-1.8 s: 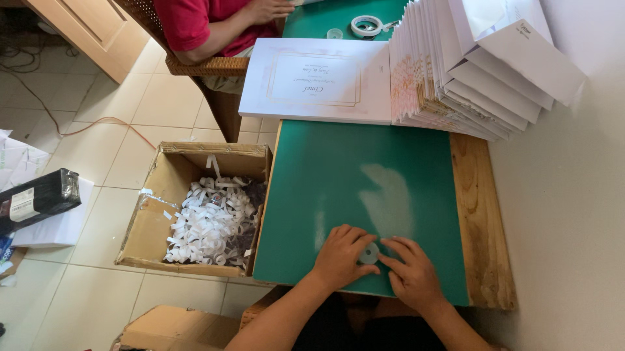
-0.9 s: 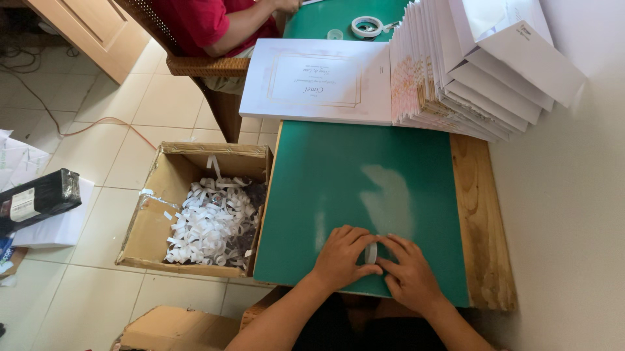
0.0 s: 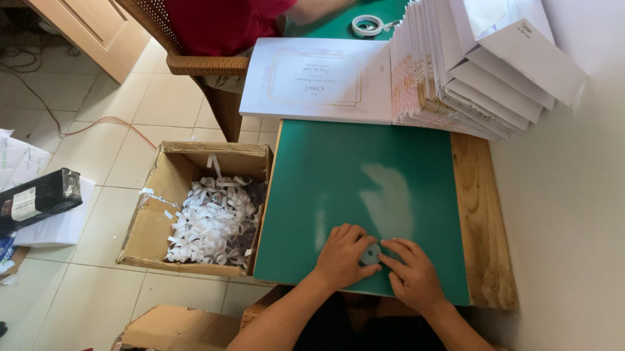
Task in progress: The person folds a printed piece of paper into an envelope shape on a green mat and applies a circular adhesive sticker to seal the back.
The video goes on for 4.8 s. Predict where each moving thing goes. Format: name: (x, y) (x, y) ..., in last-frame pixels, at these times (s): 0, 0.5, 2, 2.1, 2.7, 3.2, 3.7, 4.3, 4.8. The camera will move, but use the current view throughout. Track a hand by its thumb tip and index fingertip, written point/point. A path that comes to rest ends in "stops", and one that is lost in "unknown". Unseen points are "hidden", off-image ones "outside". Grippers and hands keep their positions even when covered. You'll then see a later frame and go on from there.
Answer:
right hand: (393, 266)/(381, 255) (389, 269)/(382, 258) (393, 266)/(381, 252) (387, 270)/(379, 264) (392, 265)/(383, 251) (402, 262)/(393, 253) (393, 267)/(381, 255) (395, 264)/(385, 256) (385, 272)/(376, 261)

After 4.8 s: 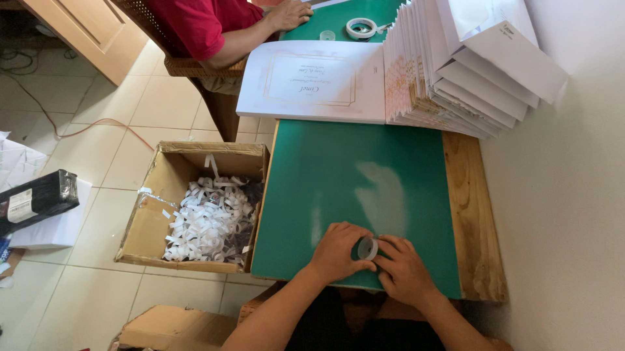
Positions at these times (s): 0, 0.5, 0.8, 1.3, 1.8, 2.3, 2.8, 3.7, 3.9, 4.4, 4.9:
small round translucent plastic cap: (366, 249) (365, 249) (366, 249) (365, 246) (365, 255) (370, 253) (363, 251) (370, 253) (367, 256) (378, 253) (415, 231)
left hand: (376, 269)/(370, 235) (375, 268)/(371, 234) (374, 266)/(370, 236) (374, 268)/(370, 230) (376, 275)/(374, 243) (378, 276)/(374, 242) (375, 272)/(373, 236) (378, 273)/(377, 238) (377, 275)/(375, 235) (370, 255)/(373, 230) (370, 252)/(371, 229)
right hand: (380, 268)/(371, 258) (380, 262)/(375, 255) (386, 259)/(377, 247) (381, 270)/(369, 260) (391, 263)/(381, 252) (393, 260)/(383, 249) (386, 264)/(374, 255) (389, 262)/(381, 252) (388, 263)/(374, 247) (383, 256)/(384, 241) (411, 240)/(416, 239)

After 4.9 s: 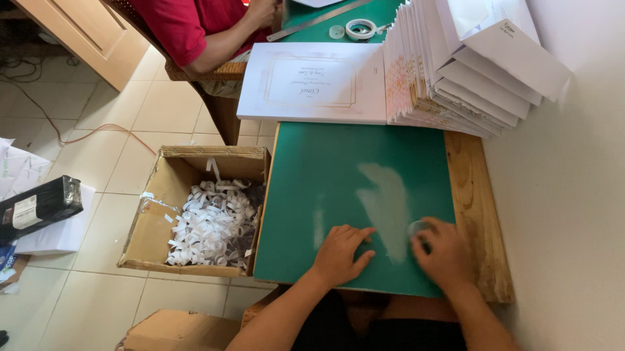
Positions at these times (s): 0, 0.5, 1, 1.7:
small round translucent plastic cap: (419, 232) (448, 222) (456, 225) (460, 226)
white printed paper with folded flaps: hidden (297, 96) (313, 135) (324, 275)
left hand: (373, 254)/(374, 230) (360, 224)/(364, 215) (317, 174)/(319, 172) (360, 248)/(354, 233)
right hand: (415, 241)/(420, 240) (438, 226)/(445, 224) (449, 226)/(459, 211) (374, 262)/(381, 214)

